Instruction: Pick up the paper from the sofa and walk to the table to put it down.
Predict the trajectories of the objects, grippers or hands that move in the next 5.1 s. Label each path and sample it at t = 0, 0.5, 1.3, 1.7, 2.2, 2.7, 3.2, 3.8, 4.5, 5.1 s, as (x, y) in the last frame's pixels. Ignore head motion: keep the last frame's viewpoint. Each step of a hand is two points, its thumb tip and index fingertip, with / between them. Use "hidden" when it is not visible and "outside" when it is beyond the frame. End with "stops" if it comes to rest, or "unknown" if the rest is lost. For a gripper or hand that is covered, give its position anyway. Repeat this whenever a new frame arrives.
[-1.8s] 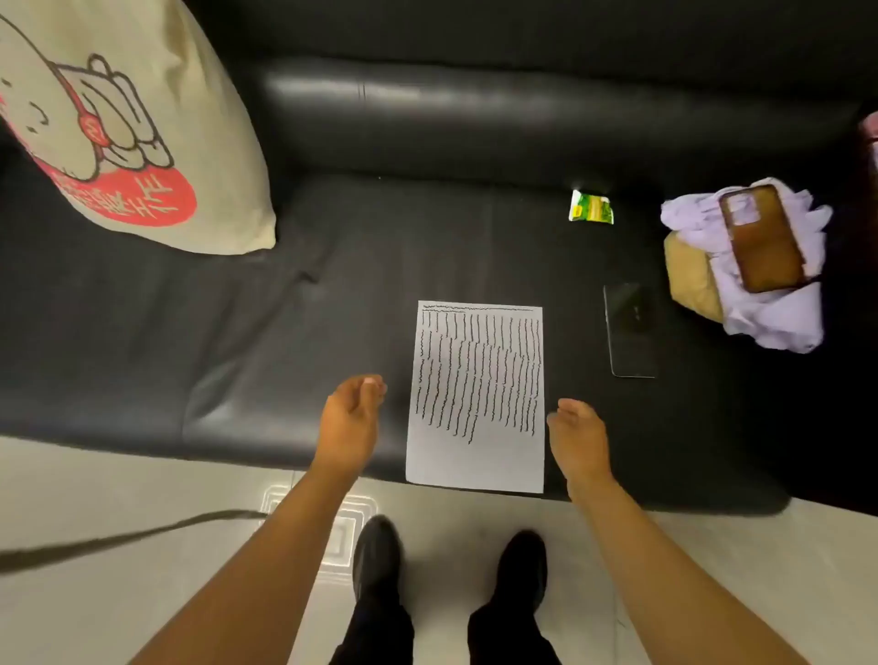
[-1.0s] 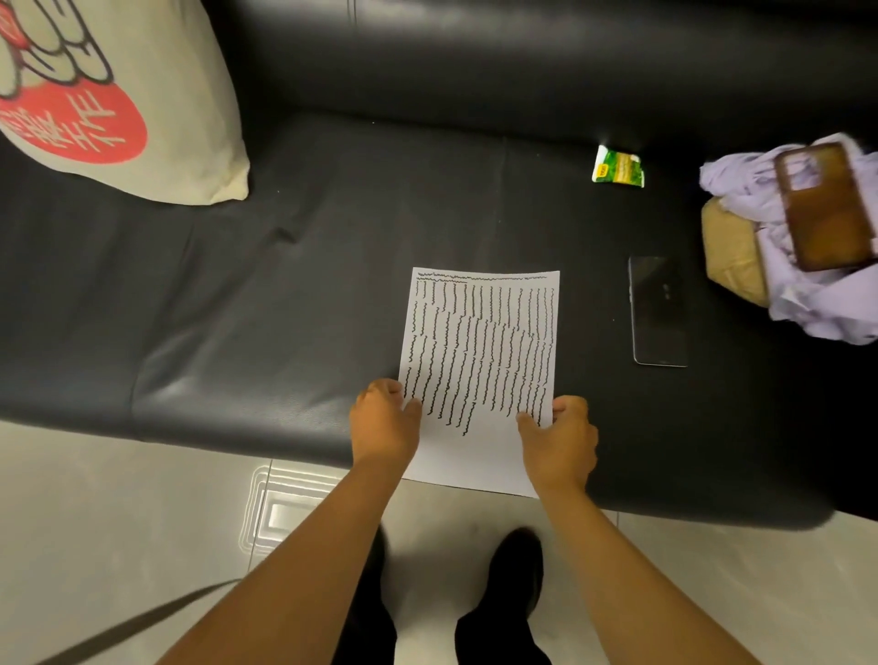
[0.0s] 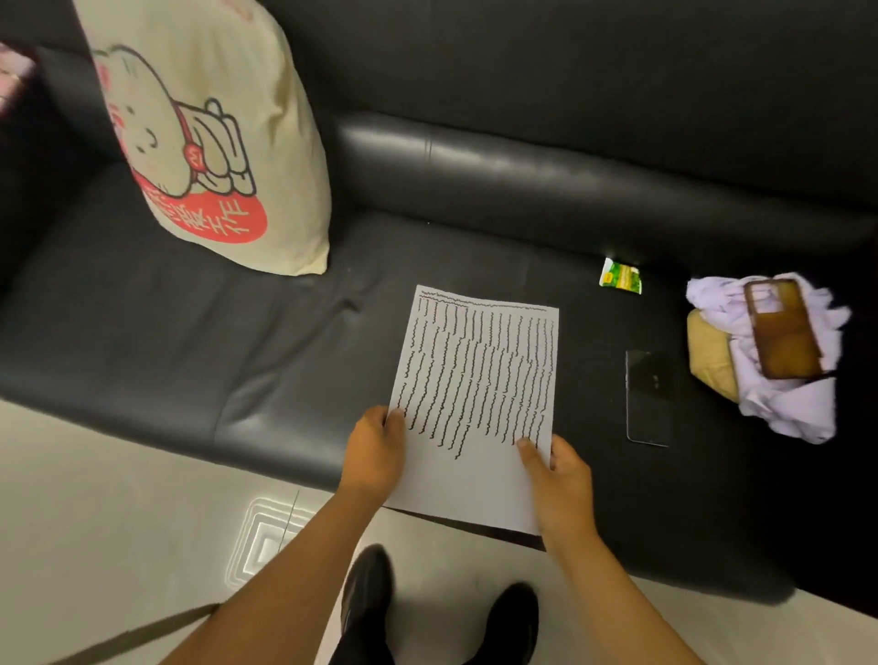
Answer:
white paper with black wavy lines: (473, 409) (216, 359) hidden hidden hidden hidden outside outside outside outside
left hand: (392, 411)/(393, 435) (39, 437)/(73, 467) unknown
right hand: (525, 440)/(524, 433) (347, 375)/(334, 388) unknown

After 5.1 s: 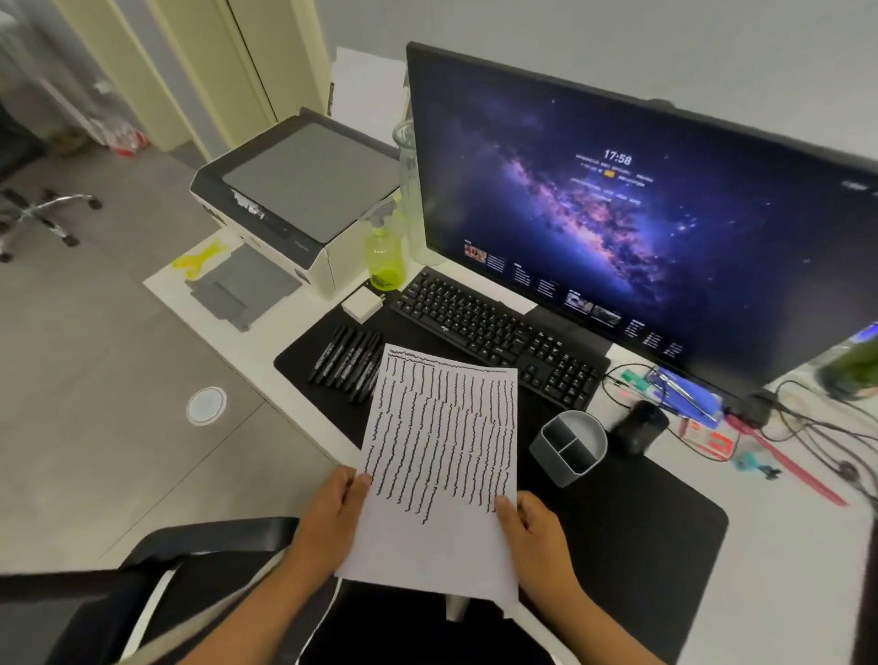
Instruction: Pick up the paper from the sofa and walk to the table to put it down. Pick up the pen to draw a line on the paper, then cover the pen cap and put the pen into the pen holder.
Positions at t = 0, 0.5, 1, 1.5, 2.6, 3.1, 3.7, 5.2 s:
white paper with black wavy lines: (439, 469) (440, 443) (435, 434) (436, 441) stops
black marker pen: (372, 373) (372, 373) (372, 373) (372, 373) (372, 373) (376, 388) (413, 400) (460, 467)
left hand: (365, 477)/(363, 499) (384, 430)/(373, 447) (387, 426)/(384, 404) (393, 437)/(406, 423) (387, 434)/(404, 425) (384, 365)/(372, 369) (414, 386)/(394, 400) (404, 428)/(409, 411)
right hand: (499, 502)/(496, 518) (484, 479)/(478, 489) (466, 471)/(488, 463) (452, 469)/(475, 452) (452, 471)/(470, 446) (453, 469)/(468, 447) (398, 463)/(424, 422) (455, 446)/(442, 454)

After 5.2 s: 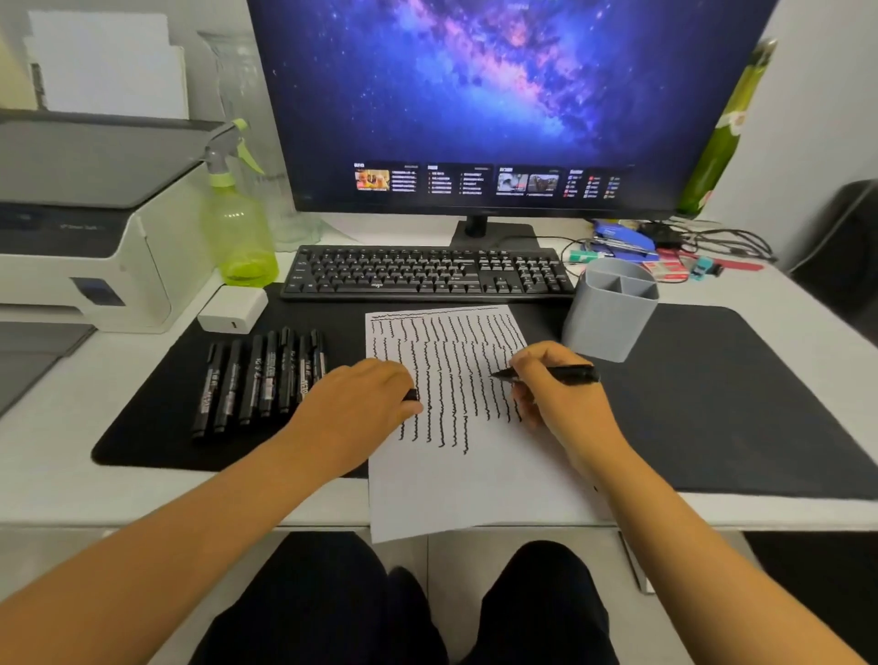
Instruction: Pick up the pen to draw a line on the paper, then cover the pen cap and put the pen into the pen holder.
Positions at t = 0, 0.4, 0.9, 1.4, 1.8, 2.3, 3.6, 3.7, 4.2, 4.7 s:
black marker pen: (546, 374) (533, 390) (524, 395) (531, 404) (550, 396) (550, 383) (582, 270) (634, 228) (593, 264) (594, 267)
black marker pen: (320, 362) (320, 362) (320, 362) (320, 362) (320, 362) (320, 362) (320, 362) (320, 362) (320, 362) (353, 352)
left hand: (418, 405)/(403, 389) (418, 393)/(404, 382) (417, 391)/(402, 380) (416, 393)/(401, 380) (416, 392)/(403, 379) (436, 387)/(421, 369) (463, 318)/(462, 233) (397, 316)/(383, 290) (344, 380)/(304, 396) (367, 368)/(336, 389)
right hand: (517, 358)/(513, 373) (502, 375)/(504, 397) (494, 385)/(497, 404) (499, 400)/(501, 420) (521, 379)/(523, 401) (516, 364)/(510, 383) (566, 274)/(560, 273) (618, 231)/(629, 235) (580, 276)/(597, 292) (612, 268)/(630, 262)

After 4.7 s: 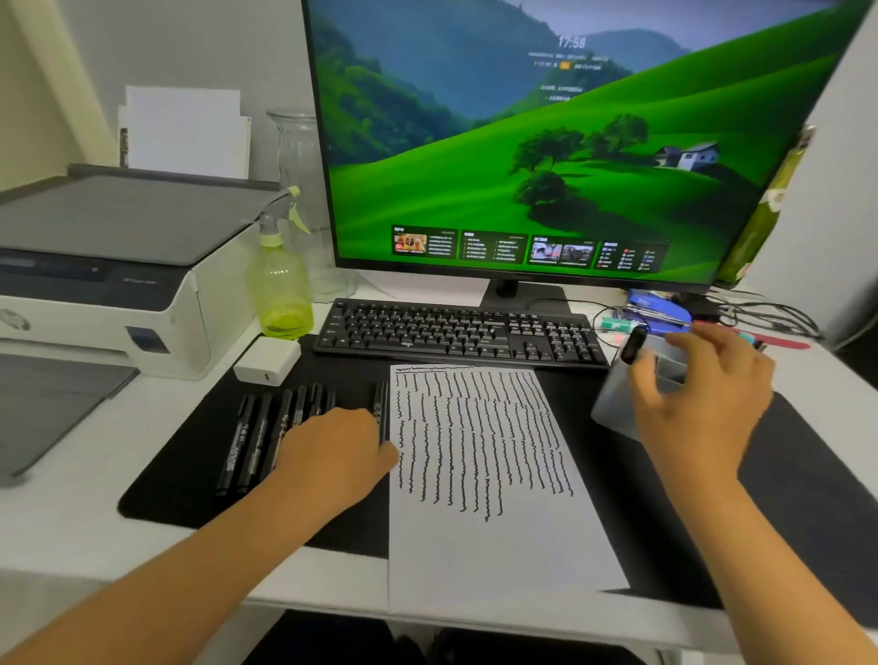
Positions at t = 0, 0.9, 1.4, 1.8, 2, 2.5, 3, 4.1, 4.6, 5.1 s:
black marker pen: (380, 418) (527, 460) (635, 485) (581, 482) (569, 498) (570, 500) (574, 509) (586, 515) (558, 469) (688, 306)
left hand: (392, 435)/(361, 455) (468, 471)/(462, 473) (447, 476)/(431, 507) (445, 463)/(432, 453) (435, 486)/(425, 462) (433, 483)/(419, 465) (433, 479)/(421, 457) (513, 515)/(500, 487) (502, 456)/(503, 443) (376, 423)/(365, 399)
right hand: (650, 353)/(668, 346) (520, 460)/(501, 448) (619, 448)/(638, 482) (544, 452)/(544, 474) (542, 473)/(537, 490) (544, 478)/(545, 505) (544, 489)/(554, 518) (546, 470)/(538, 502) (569, 474)/(542, 439) (674, 307)/(690, 278)

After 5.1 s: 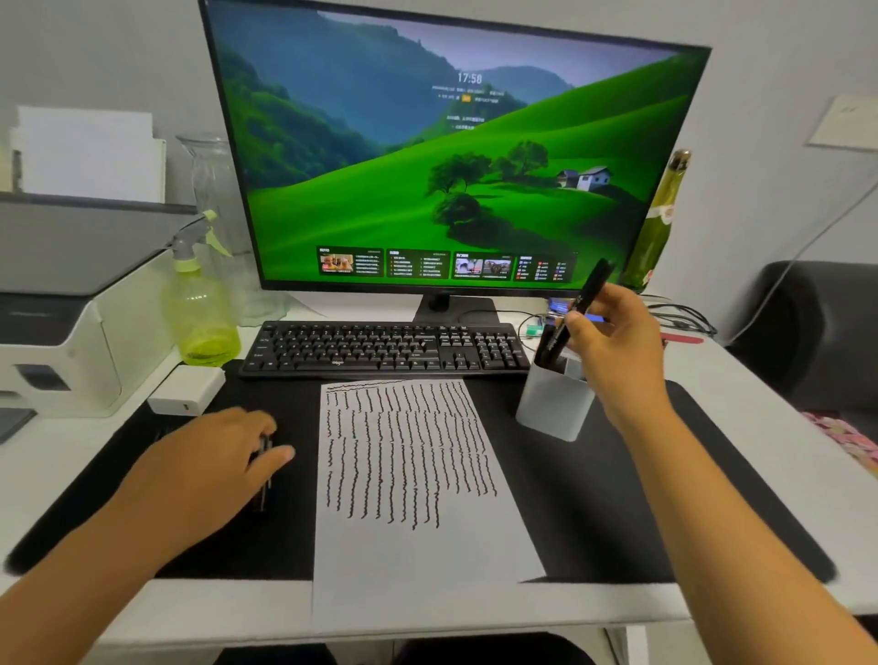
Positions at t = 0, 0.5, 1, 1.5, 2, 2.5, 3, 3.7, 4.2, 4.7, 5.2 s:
black marker pen: (576, 311) (544, 340) (543, 349) stops
black marker pen: (265, 466) (265, 466) (287, 430) (393, 448) (389, 470) (495, 493) (493, 482) (490, 490) (492, 499) (499, 501) (486, 506)
left hand: (298, 443)/(288, 420) (296, 465)/(258, 480) (301, 447)/(262, 484) (405, 513)/(368, 509) (366, 466)/(375, 444) (345, 512)/(365, 496) (337, 507)/(327, 491) (341, 493)/(327, 484) (341, 491)/(327, 483) (344, 490)/(330, 484) (406, 529)/(395, 494)
right hand: (570, 312)/(581, 285) (537, 348)/(550, 340) (547, 354)/(564, 346) (387, 457)/(376, 488) (413, 469)/(395, 450) (482, 453)/(497, 484) (468, 462)/(465, 482) (469, 481)/(471, 503) (471, 488)/(478, 519) (480, 489)/(479, 514) (463, 476)/(454, 499)

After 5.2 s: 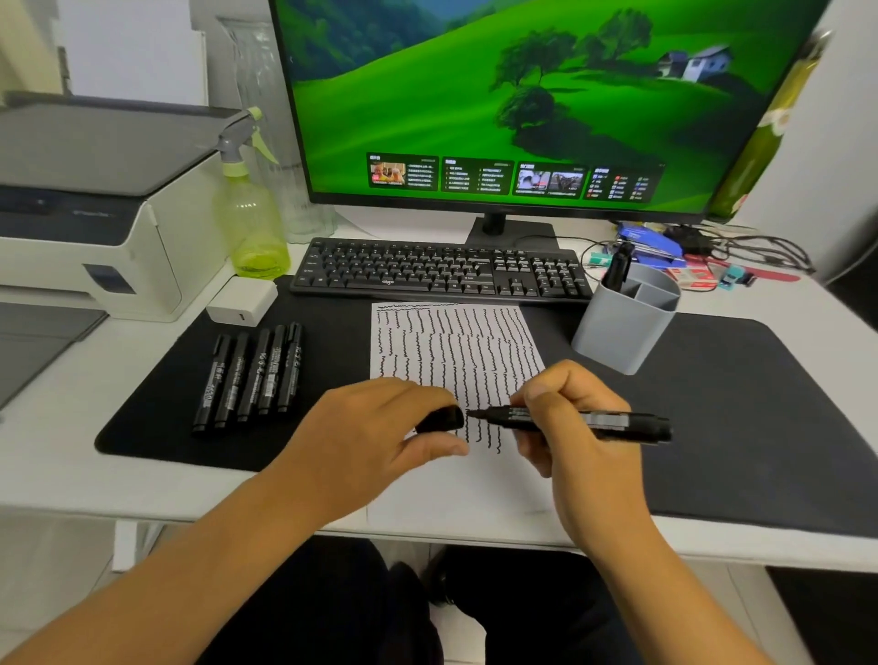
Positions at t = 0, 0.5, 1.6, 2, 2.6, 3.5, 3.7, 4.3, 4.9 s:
black marker pen: (573, 422) (558, 470) (496, 395) (724, 222) (641, 261) (632, 270) stops
black marker pen: (289, 366) (289, 366) (289, 366) (289, 366) (289, 366) (354, 345) (413, 364) (464, 422) (703, 401)
left hand: (469, 444)/(454, 410) (489, 471)/(476, 467) (464, 413)/(468, 377) (408, 337)/(398, 241) (309, 388)/(298, 359) (376, 376)/(337, 407) (434, 427)/(397, 431) (416, 425)/(416, 406) (312, 415)/(305, 444)
right hand: (534, 395)/(524, 418) (483, 440)/(505, 468) (467, 406)/(456, 360) (701, 217)/(721, 221) (620, 272)/(629, 288) (447, 387)/(430, 383) (411, 382)/(394, 409) (481, 421)/(458, 395) (662, 351)/(651, 375)

